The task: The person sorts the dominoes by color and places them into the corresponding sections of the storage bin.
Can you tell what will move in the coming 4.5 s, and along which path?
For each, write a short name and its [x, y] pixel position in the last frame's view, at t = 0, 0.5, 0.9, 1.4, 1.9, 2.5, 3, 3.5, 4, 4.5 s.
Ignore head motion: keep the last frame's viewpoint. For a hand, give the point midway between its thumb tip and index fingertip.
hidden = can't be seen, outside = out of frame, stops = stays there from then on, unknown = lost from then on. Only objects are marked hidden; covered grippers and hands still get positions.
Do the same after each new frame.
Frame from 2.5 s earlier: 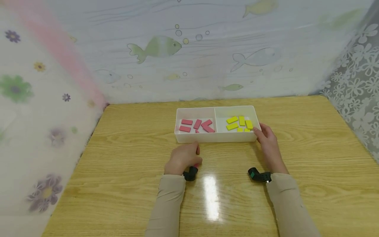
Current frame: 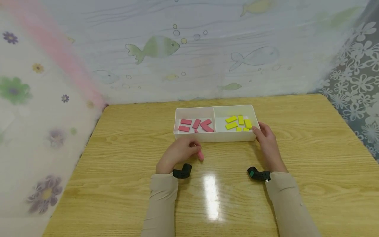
pink domino: [200, 155] [201, 148] [203, 150] [216, 169] [211, 164] [205, 160] [201, 158] [204, 154] stops
left hand: [199, 149] [198, 144] [199, 148] [212, 168] [211, 167] [208, 166] [207, 164] stops
right hand: [253, 124] [254, 124] [259, 129] [276, 142] stops

